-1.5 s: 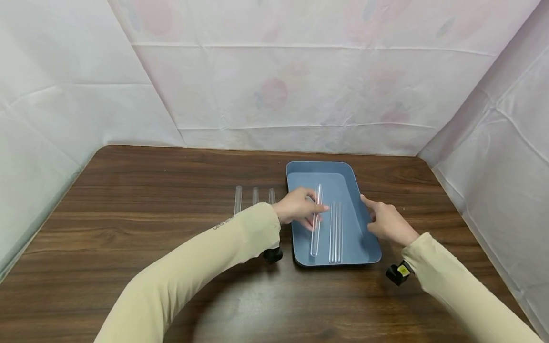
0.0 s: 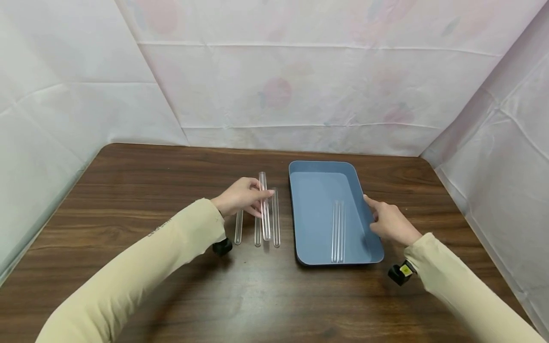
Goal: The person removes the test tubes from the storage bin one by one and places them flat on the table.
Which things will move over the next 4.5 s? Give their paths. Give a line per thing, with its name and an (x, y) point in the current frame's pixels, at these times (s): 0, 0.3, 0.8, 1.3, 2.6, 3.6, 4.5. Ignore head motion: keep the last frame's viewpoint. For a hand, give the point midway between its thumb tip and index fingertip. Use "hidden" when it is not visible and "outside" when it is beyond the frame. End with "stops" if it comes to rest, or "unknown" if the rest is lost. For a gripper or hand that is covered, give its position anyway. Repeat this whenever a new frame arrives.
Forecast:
clear glass test tube: (265, 207) (255, 207) (237, 206) (227, 208) (223, 213) stops
left hand: (262, 196) (251, 194) (233, 197) (223, 199) (219, 201) (219, 201) (214, 196)

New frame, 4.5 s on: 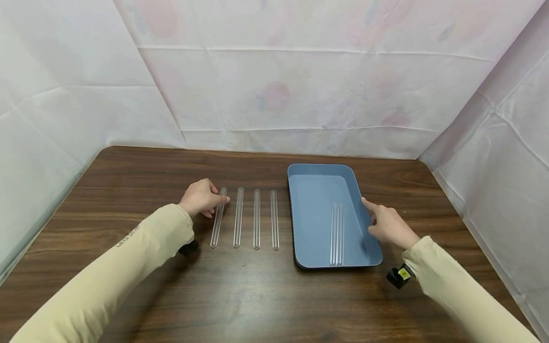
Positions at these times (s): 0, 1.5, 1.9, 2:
left hand: (213, 199) (278, 195) (290, 201) (294, 202)

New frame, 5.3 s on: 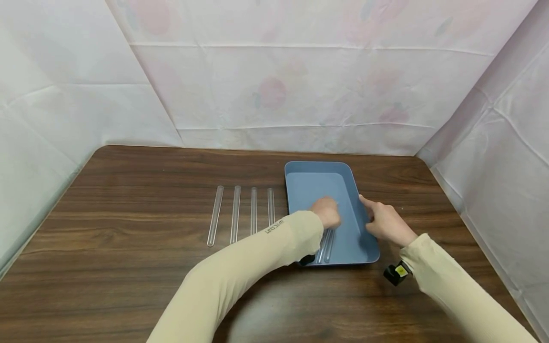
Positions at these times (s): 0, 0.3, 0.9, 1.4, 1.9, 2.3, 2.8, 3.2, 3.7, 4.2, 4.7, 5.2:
clear glass test tube: (325, 233) (324, 231) (320, 224) (321, 221) (318, 219) (305, 216) (291, 213) (275, 209) (255, 207) (239, 204) (220, 200) (200, 199)
left hand: (328, 221) (322, 212) (316, 211) (319, 205) (316, 202) (306, 198) (293, 194) (275, 190) (253, 188) (235, 186) (216, 182) (196, 182)

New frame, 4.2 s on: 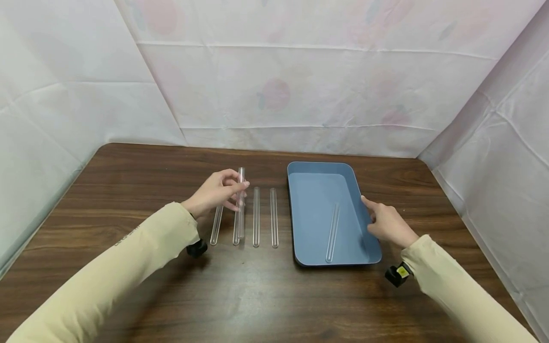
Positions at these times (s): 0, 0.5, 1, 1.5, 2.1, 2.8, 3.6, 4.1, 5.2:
clear glass test tube: (242, 203) (225, 199) (204, 198) (198, 205) (200, 210) (199, 209) (201, 210) stops
left hand: (239, 185) (220, 181) (200, 181) (195, 186) (197, 191) (196, 194) (199, 198) (198, 197) (197, 188)

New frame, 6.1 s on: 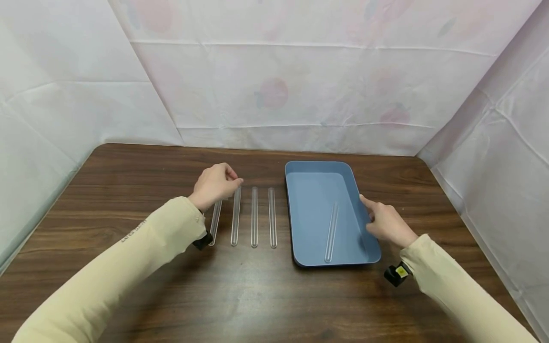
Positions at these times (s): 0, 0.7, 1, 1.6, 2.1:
left hand: (230, 181) (261, 184) (271, 187) (296, 194) (307, 202)

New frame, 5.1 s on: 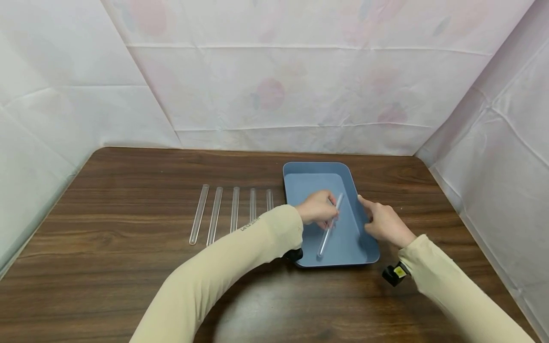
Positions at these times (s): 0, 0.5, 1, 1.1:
clear glass test tube: (330, 226) (326, 218) (318, 215) (316, 214)
left hand: (331, 213) (326, 203) (317, 199) (315, 199)

